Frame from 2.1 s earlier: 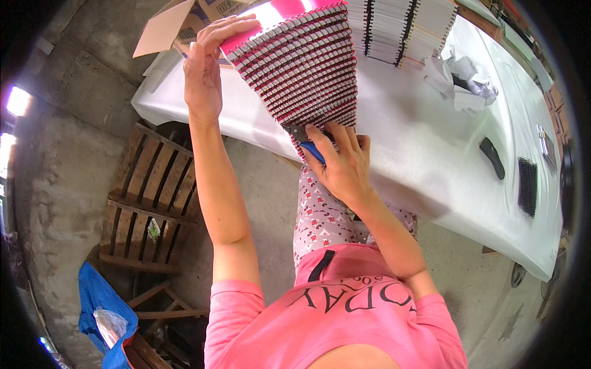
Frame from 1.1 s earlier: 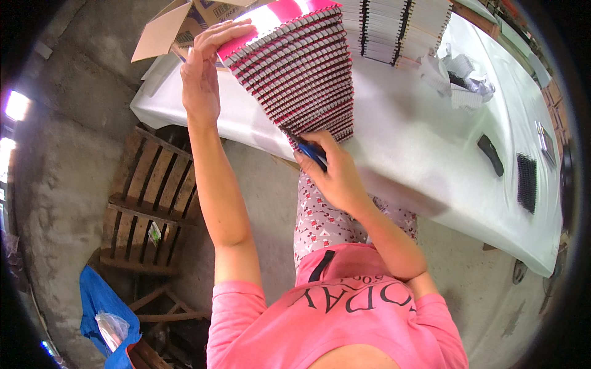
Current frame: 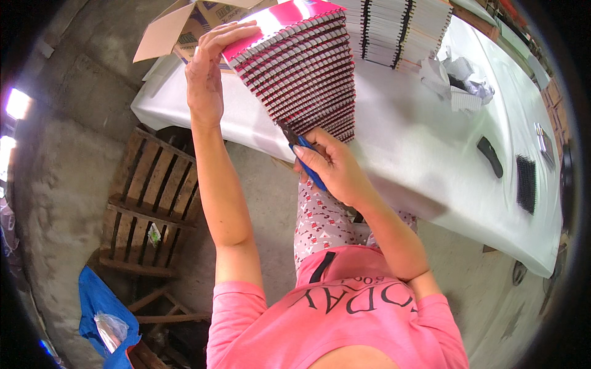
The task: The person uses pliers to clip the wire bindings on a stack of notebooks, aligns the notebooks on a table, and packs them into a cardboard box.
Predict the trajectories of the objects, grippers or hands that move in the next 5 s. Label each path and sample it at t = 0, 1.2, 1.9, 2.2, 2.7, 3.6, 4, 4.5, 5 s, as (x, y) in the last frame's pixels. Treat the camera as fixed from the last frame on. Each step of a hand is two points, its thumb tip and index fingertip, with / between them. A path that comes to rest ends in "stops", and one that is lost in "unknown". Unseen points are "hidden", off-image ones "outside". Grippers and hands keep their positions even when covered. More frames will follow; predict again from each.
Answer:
blue-handled cutting pliers: (303, 150) (309, 149) (300, 143) (306, 138) (302, 136) (306, 136) (300, 129) (307, 135) (299, 124)
right hand: (296, 154)/(296, 144) (299, 161)/(313, 133) (294, 158)/(298, 143) (302, 148)/(310, 122) (297, 145)/(303, 118) (298, 143)/(309, 116) (298, 139)/(304, 114) (301, 143)/(310, 118) (298, 136)/(301, 111)

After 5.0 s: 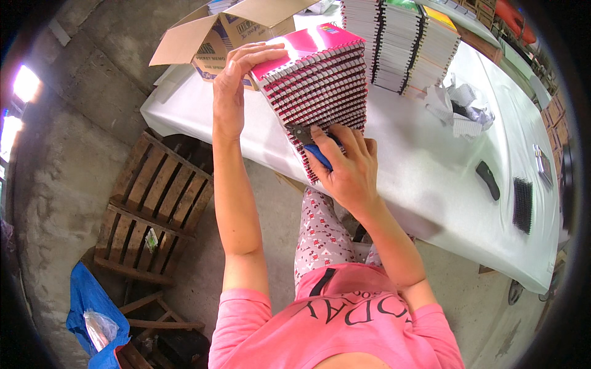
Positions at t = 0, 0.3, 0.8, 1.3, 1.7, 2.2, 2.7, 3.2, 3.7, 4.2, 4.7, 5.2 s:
blue-handled cutting pliers: (313, 145) (306, 158) (313, 142) (314, 146) (317, 144) (310, 141) (318, 146) (311, 137) (313, 141) (314, 135) (307, 138) (310, 125)
right hand: (311, 156)/(316, 133) (303, 164)/(306, 152) (309, 151)/(318, 123) (304, 159)/(312, 138) (313, 153)/(324, 125) (302, 151)/(307, 130) (309, 155)/(320, 127) (306, 144)/(315, 115) (298, 148)/(305, 126) (306, 144)/(318, 112) (301, 145)/(300, 138) (305, 132)/(312, 103)

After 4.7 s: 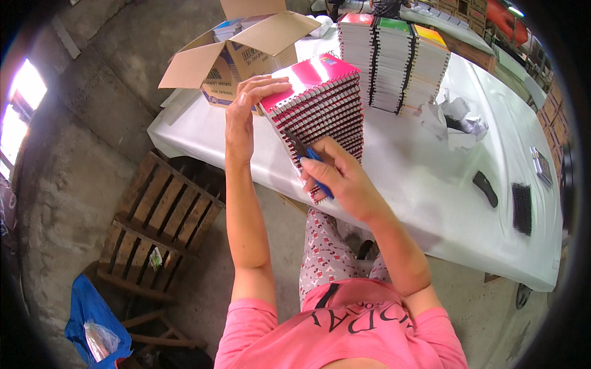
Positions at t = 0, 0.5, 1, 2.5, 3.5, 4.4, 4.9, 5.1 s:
blue-handled cutting pliers: (309, 161) (312, 149) (310, 153) (348, 157) (420, 152) stops
stack of pink spiral notebooks: (317, 115) (317, 115) (317, 115) (317, 115) (333, 133) (355, 135) (352, 125) (356, 128)
left hand: (243, 96)/(284, 86) (246, 94)/(284, 84) (247, 94)/(286, 85) (267, 101)/(277, 78) (271, 145)/(307, 152) (299, 169)/(321, 168) (337, 186)/(314, 178) (319, 183)/(276, 147)
right hand: (304, 167)/(303, 161) (308, 155)/(313, 129) (301, 161)/(309, 138) (338, 168)/(345, 144) (403, 152)/(413, 140) (364, 160)/(355, 158) (370, 127)/(351, 131) (391, 145)/(376, 145)

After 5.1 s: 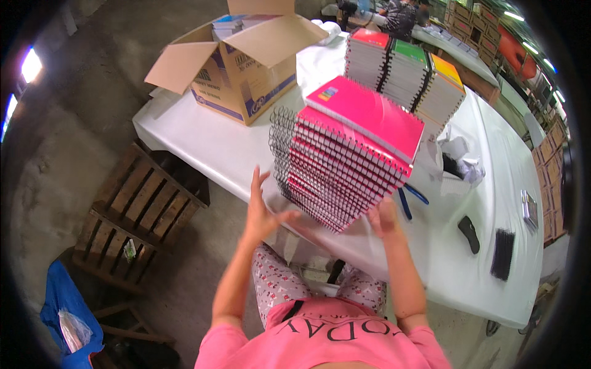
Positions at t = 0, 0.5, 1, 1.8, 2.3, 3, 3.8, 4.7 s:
stack of pink spiral notebooks: (345, 155) (344, 156) (335, 165) (346, 173) (351, 170) (346, 170) (321, 162) (322, 167)
left hand: (297, 211)/(256, 168) (307, 233)/(297, 227) (257, 234)/(246, 189) (264, 132)/(287, 97) (245, 114)/(280, 104) (212, 138)/(252, 110) (255, 173)/(272, 167) (269, 179)/(289, 173)
right hand: (380, 179)/(364, 175) (356, 177)/(339, 175) (427, 146)/(383, 119) (412, 115)/(378, 99) (375, 171)/(378, 121) (402, 177)/(394, 119) (368, 198)/(366, 163) (318, 236)/(353, 194)

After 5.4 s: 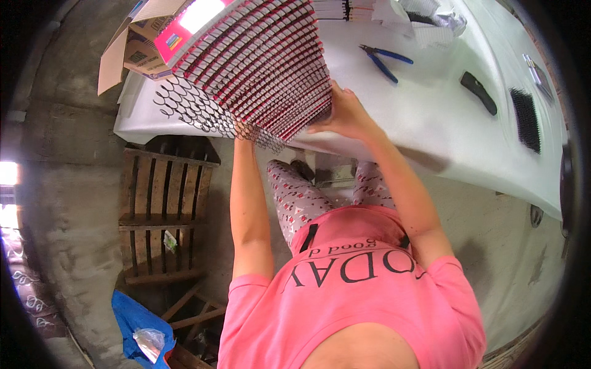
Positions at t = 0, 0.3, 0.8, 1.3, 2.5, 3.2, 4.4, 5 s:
blue-handled cutting pliers: (381, 58) (379, 56) (352, 155) (311, 150) (306, 147) (303, 145) (309, 140) (301, 141)
bunch of black wire offcuts: hidden hidden hidden hidden hidden hidden (278, 159) (264, 152)
left hand: (211, 97)/(237, 79) (202, 134)/(221, 109) (288, 145)/(283, 142) (283, 143)/(283, 141) (286, 147)/(284, 141) (274, 141)/(272, 137) (263, 151)/(272, 145) (269, 136)/(269, 140)
right hand: (310, 128)/(320, 76) (385, 70)/(400, 47) (347, 171)/(349, 132) (322, 159)/(315, 134) (321, 158)/(312, 137) (317, 154)/(312, 133) (320, 152)/(313, 125) (314, 151)/(306, 126)

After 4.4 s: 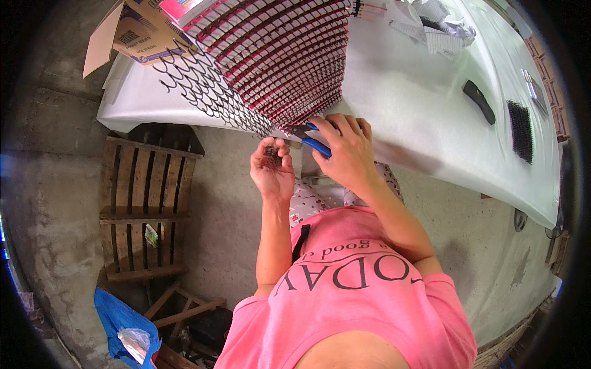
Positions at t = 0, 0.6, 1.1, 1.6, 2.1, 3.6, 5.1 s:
blue-handled cutting pliers: (310, 137) (301, 137) (307, 139) (301, 138) (305, 135) (300, 134) (297, 131)
bunch of black wire offcuts: (272, 155) (258, 146) (260, 150) (260, 150) (267, 148) (256, 148) (260, 140)
left hand: (256, 146)/(266, 139) (265, 129)/(265, 134) (269, 134)/(268, 133) (267, 136)/(268, 134) (250, 141)/(259, 130) (257, 136)/(262, 130) (248, 132)/(251, 123)
right hand: (319, 149)/(314, 121) (313, 148)/(306, 121) (317, 147)/(310, 122) (313, 147)/(305, 123) (310, 146)/(309, 116) (312, 144)/(304, 118) (308, 143)/(302, 118)

